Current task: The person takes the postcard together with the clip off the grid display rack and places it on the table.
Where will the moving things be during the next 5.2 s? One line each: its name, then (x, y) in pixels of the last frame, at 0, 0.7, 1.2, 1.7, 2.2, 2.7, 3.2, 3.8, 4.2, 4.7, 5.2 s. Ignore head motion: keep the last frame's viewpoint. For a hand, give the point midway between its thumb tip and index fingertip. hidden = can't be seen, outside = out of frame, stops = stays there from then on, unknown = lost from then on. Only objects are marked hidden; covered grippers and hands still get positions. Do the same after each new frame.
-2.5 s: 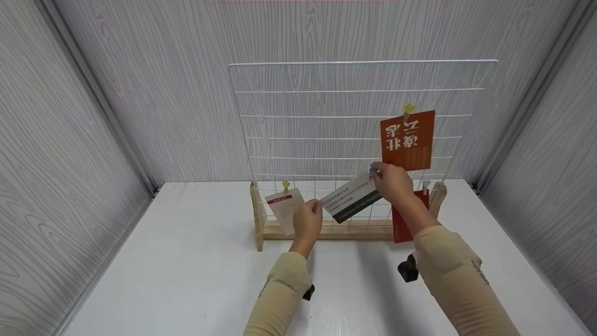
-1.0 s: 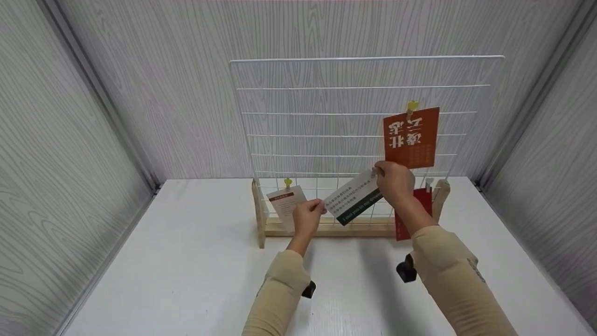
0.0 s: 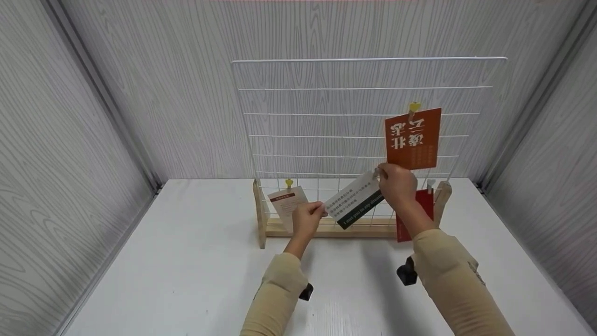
white postcard with green stripe: (354, 201) (355, 205) (353, 209) (343, 210) (334, 216) (324, 220) (315, 225) (308, 231) (299, 233) (286, 238) (276, 243)
wooden clip with blue top: (378, 173) (381, 171) (381, 174) (382, 179) (388, 186) (393, 192) (397, 198) (404, 206) (408, 211) (413, 219) (422, 224)
left hand: (321, 201) (320, 205) (316, 209) (307, 212) (299, 217) (291, 222) (283, 228) (276, 236) (269, 242) (255, 248) (245, 253)
right hand: (374, 165) (379, 163) (379, 167) (380, 171) (385, 177) (391, 183) (395, 188) (403, 196) (406, 202) (412, 209) (421, 215)

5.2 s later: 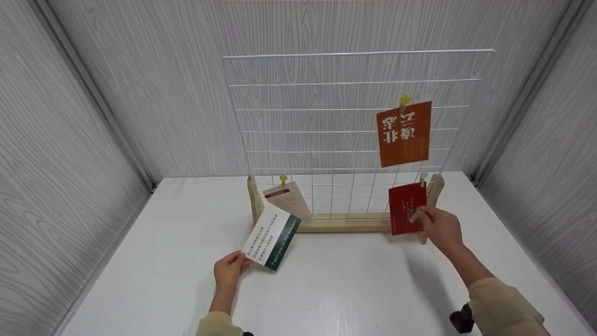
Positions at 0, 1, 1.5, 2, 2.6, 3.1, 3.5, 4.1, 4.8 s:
white postcard with green stripe: (271, 238) (253, 244) (242, 247) (235, 248) (228, 249) (227, 250) (228, 252) (228, 256) (228, 258)
wooden clip with blue top: (415, 217) (425, 229) (432, 241) (441, 248) (445, 259) (447, 262) (445, 268) stops
left hand: (241, 248) (225, 258) (214, 262) (208, 265) (201, 268) (201, 269) stops
right hand: (414, 207) (424, 218) (430, 231) (437, 239) (442, 252) (445, 256) (444, 260) stops

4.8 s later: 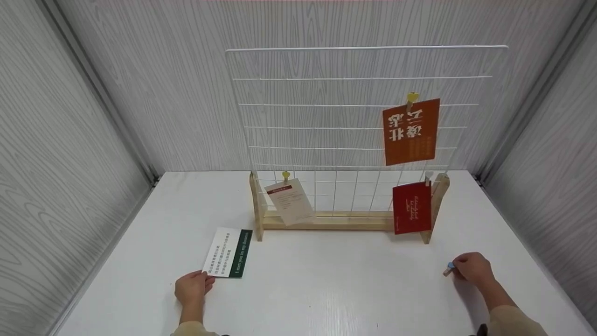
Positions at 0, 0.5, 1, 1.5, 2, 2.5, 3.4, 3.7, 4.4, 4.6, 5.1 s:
left hand: (201, 268) (200, 270) (200, 270) (200, 270) (198, 269) (197, 268) (219, 229) (231, 222) (251, 213) (256, 210) (263, 205)
right hand: (451, 261) (451, 261) (452, 263) (454, 264) (455, 264) (455, 259) (447, 213) (431, 200) (403, 187) (395, 183) (373, 180)

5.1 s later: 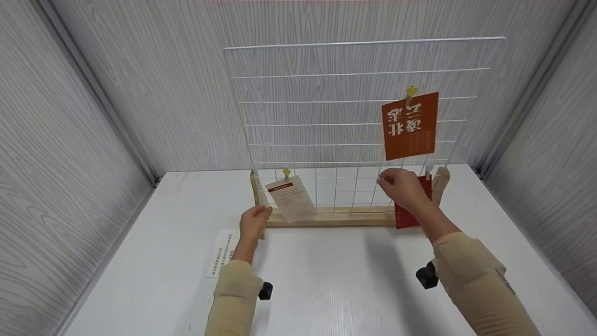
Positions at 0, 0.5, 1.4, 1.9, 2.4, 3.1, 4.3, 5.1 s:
right hand: (374, 175) (350, 174) (304, 177) (296, 176) (290, 173) (287, 174) (282, 167) (281, 169)

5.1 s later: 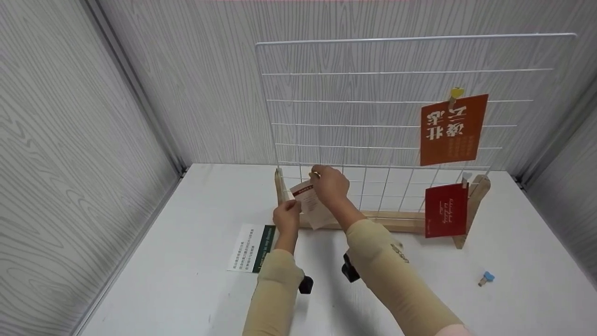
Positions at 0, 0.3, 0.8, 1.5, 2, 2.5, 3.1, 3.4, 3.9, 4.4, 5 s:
cream postcard with red header: (315, 205) (316, 206) (314, 207) (314, 212) (313, 218) (306, 225) (300, 233) (299, 235) (297, 242) (297, 246) (297, 253)
wooden clip with yellow top: (313, 175) (314, 176) (314, 177) (319, 176) (321, 178) (323, 184) (337, 193) (346, 196) (356, 203) (379, 219) (421, 232)
left hand: (295, 196) (295, 197) (294, 199) (292, 202) (289, 207) (284, 212) (279, 219) (278, 220) (276, 225) (276, 230) (276, 236)
right hand: (307, 169) (308, 169) (309, 170) (315, 169) (317, 170) (319, 177) (333, 185) (342, 188) (354, 195) (376, 210) (418, 223)

